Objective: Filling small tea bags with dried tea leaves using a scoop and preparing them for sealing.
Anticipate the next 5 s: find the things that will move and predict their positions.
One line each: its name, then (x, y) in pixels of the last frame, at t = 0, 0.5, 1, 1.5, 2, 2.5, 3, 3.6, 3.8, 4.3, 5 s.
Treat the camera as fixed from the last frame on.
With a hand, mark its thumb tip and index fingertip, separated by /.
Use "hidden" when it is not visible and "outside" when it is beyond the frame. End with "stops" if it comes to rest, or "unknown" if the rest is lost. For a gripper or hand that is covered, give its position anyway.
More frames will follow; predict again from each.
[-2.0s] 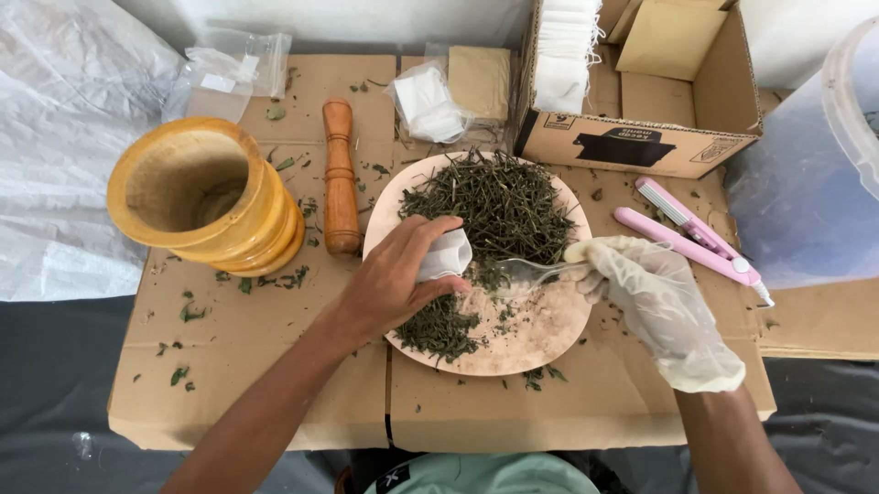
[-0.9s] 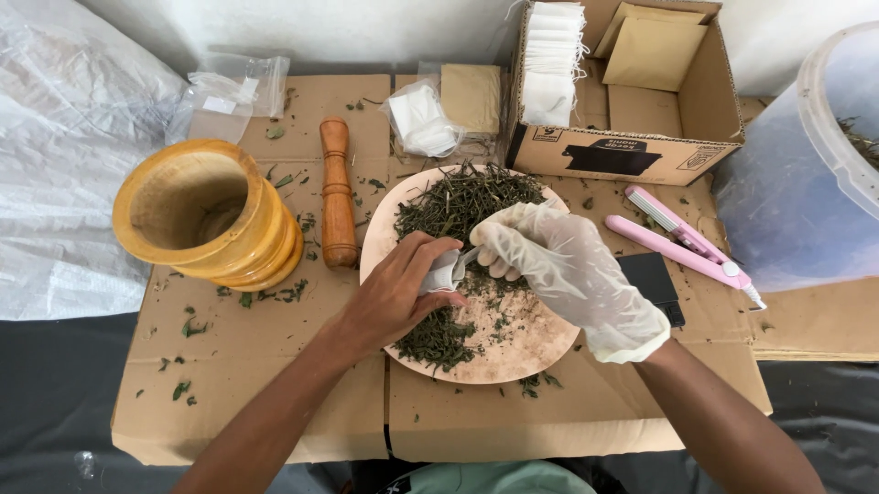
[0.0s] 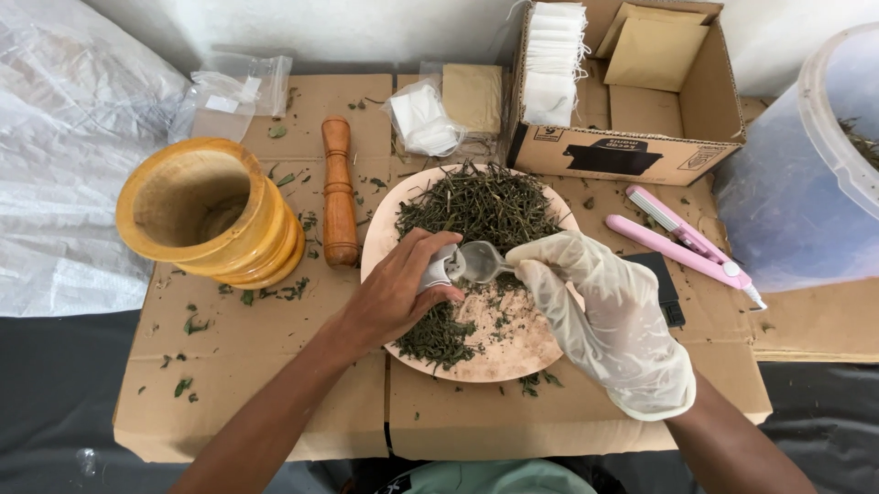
white tea bag: (439, 268) (441, 266) (446, 271) (446, 269) (434, 258) (434, 256) (431, 258) (430, 271) (424, 274) (431, 265) (476, 256)
clear plastic spoon: (494, 263) (516, 268) (518, 272) (491, 270) (523, 261) (489, 284) (534, 304) (563, 355) (578, 365) stops
left hand: (452, 297)/(457, 241) (441, 284)/(458, 242) (459, 297)/(465, 245) (446, 280)/(467, 245) (433, 267)/(452, 233) (441, 272)/(451, 236) (442, 278)/(447, 230) (446, 269)/(448, 247) (445, 269)/(437, 241) (447, 260)/(442, 234) (453, 260)/(453, 245)
right hand: (532, 268)/(518, 260) (571, 277)/(549, 264) (574, 241)/(553, 246) (534, 301)/(522, 282) (552, 277)/(541, 267) (520, 297)/(509, 283) (577, 324)/(569, 309) (556, 364)/(566, 305) (594, 363)/(626, 317) (454, 294)/(449, 277) (454, 274)/(460, 242)

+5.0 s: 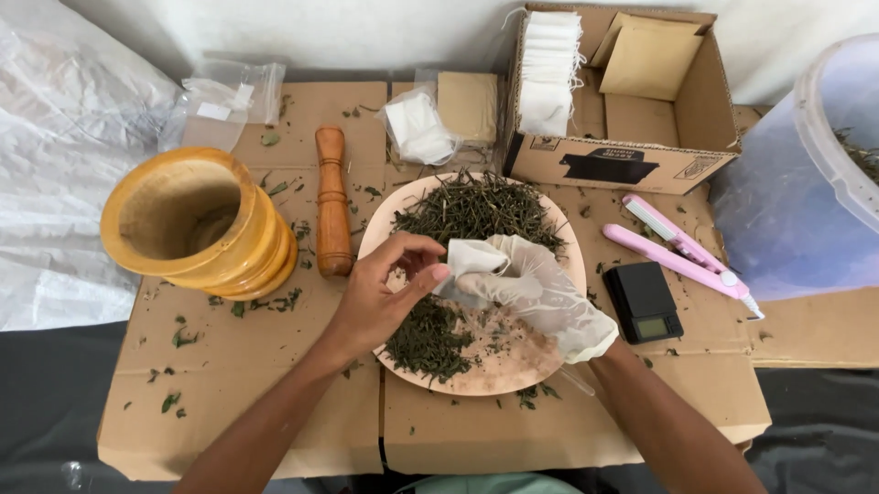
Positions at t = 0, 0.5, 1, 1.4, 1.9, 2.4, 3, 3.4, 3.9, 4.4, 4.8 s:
white tea bag: (471, 266) (471, 268) (489, 271) (493, 267) (486, 259) (464, 255) (465, 279) (468, 281) (467, 278) (473, 274) (474, 259)
left hand: (448, 271)/(447, 255) (449, 273)/(449, 272) (432, 258)/(449, 255) (431, 256)/(451, 255) (442, 265)/(455, 262) (448, 275)/(445, 269) (450, 276)/(451, 281) (449, 273)/(456, 267) (450, 276)/(456, 272) (456, 287)/(459, 284) (453, 285)/(454, 284)
right hand: (448, 285)/(455, 252) (481, 282)/(472, 256) (477, 278)/(470, 252) (479, 282)/(472, 256) (483, 290)/(478, 263) (446, 281)/(454, 246) (466, 282)/(465, 255) (472, 284)/(470, 258) (470, 294)/(465, 267) (458, 294)/(460, 258) (480, 264)/(477, 227)

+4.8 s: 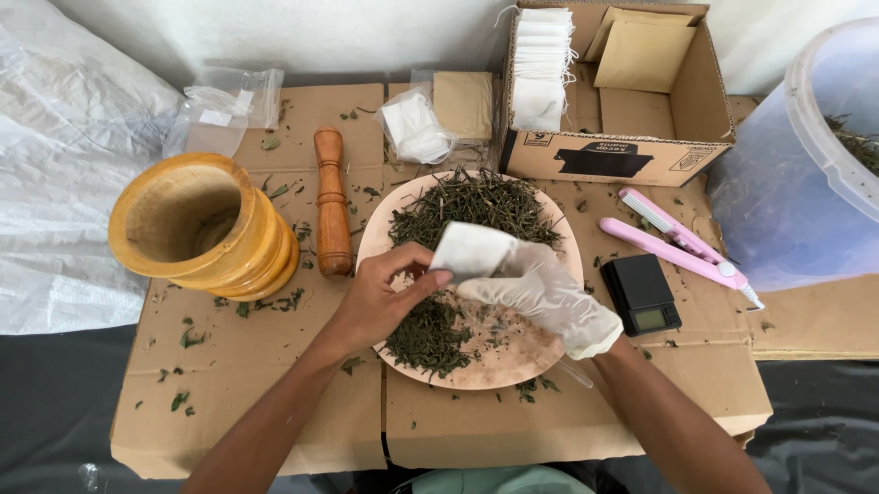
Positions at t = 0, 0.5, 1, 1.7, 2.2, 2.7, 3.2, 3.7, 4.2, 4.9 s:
white tea bag: (471, 254) (482, 255) (461, 247) (467, 256) (462, 252) (462, 247) (472, 256) (465, 260) (463, 263) (500, 267)
left hand: (450, 279)/(452, 279) (451, 274)/(450, 255) (446, 267)/(445, 269) (452, 272)/(452, 266) (447, 269)/(440, 281) (451, 271)/(447, 281) (456, 279)/(442, 287) (445, 281)/(452, 267) (447, 288)/(452, 273) (486, 282)/(481, 284)
right hand: (477, 259)/(474, 223) (465, 286)/(474, 243) (465, 294)/(473, 264) (472, 304)/(482, 295) (456, 297)/(464, 277) (450, 301)/(457, 263) (462, 299)/(451, 276) (674, 308)/(652, 279) (688, 305)/(668, 281) (492, 284)/(495, 234)

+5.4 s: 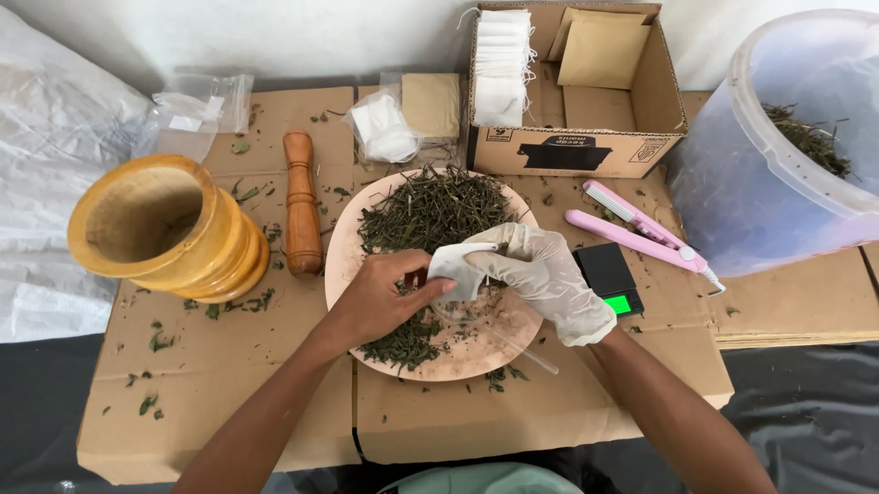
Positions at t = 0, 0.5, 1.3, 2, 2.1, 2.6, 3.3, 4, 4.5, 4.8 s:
white tea bag: (457, 269) (453, 268) (461, 250) (477, 254) (472, 262) (463, 251) (455, 253) (460, 249) (464, 266) (516, 240)
left hand: (453, 285)/(443, 286) (443, 266)/(448, 261) (445, 271)/(440, 274) (450, 276)/(449, 265) (453, 277)/(453, 269) (450, 275)/(446, 272) (453, 275)/(449, 277) (447, 278)/(444, 279) (449, 287)/(443, 292) (435, 264)/(439, 266)
right hand: (454, 261)/(459, 241) (459, 295)/(451, 273) (437, 298)/(443, 267) (452, 288)/(461, 259) (448, 296)/(456, 266) (449, 287)/(451, 256) (447, 283)/(458, 259) (439, 283)/(450, 258) (479, 246)/(481, 220) (541, 218)/(544, 200)

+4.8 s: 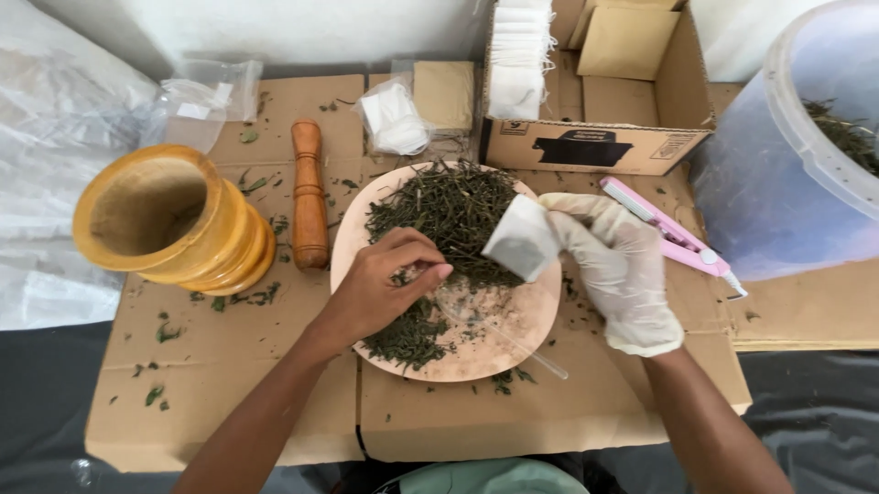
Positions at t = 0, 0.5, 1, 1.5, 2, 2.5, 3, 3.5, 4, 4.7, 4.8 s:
white tea bag: (523, 237) (614, 246) (614, 246) (610, 246) (663, 180) (540, 62) (516, 89) (510, 89) stops
left hand: (438, 263)/(443, 265) (441, 271)/(455, 258) (440, 272)/(453, 257) (439, 273)/(451, 259) (443, 264)/(457, 243) (497, 79)/(490, 47) (508, 63)/(500, 66) (499, 84)/(495, 39) (478, 92)/(474, 64) (368, 195)/(369, 184) (375, 163)/(373, 150)
right hand: (550, 215)/(553, 197) (675, 212)/(701, 206) (641, 235)/(670, 243) (640, 241)/(662, 246) (672, 190)/(675, 156) (565, 54)/(556, 52) (538, 81)/(538, 88) (524, 104)/(543, 86) (561, 99)/(565, 79) (479, 285)/(474, 265) (465, 241)/(454, 228)

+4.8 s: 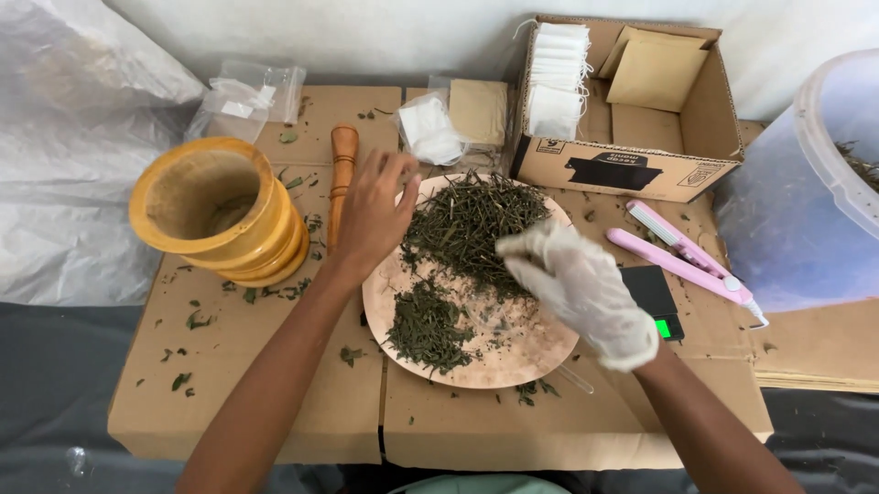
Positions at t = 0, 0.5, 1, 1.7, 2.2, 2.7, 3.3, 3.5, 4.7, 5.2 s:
white tea bag: hidden hidden hidden (439, 137) (487, 131) (465, 239) (467, 239) (470, 250) (477, 265) (473, 273)
left hand: (419, 169)/(419, 156) (431, 123)/(436, 132) (434, 119)/(441, 124) (438, 150)/(449, 118) (457, 178)/(466, 135) (464, 249)/(461, 246) (477, 263)/(479, 260) (479, 267)/(483, 271) (475, 254)/(486, 249) (473, 250)/(480, 256)
right hand: (506, 249)/(494, 236) (447, 156)/(443, 144) (448, 158)/(457, 154) (451, 142)/(454, 141) (535, 128)/(535, 125) (467, 261)/(464, 241) (476, 276)/(471, 255) (479, 298)/(465, 272) (476, 287)/(474, 275) (483, 294)/(478, 280)

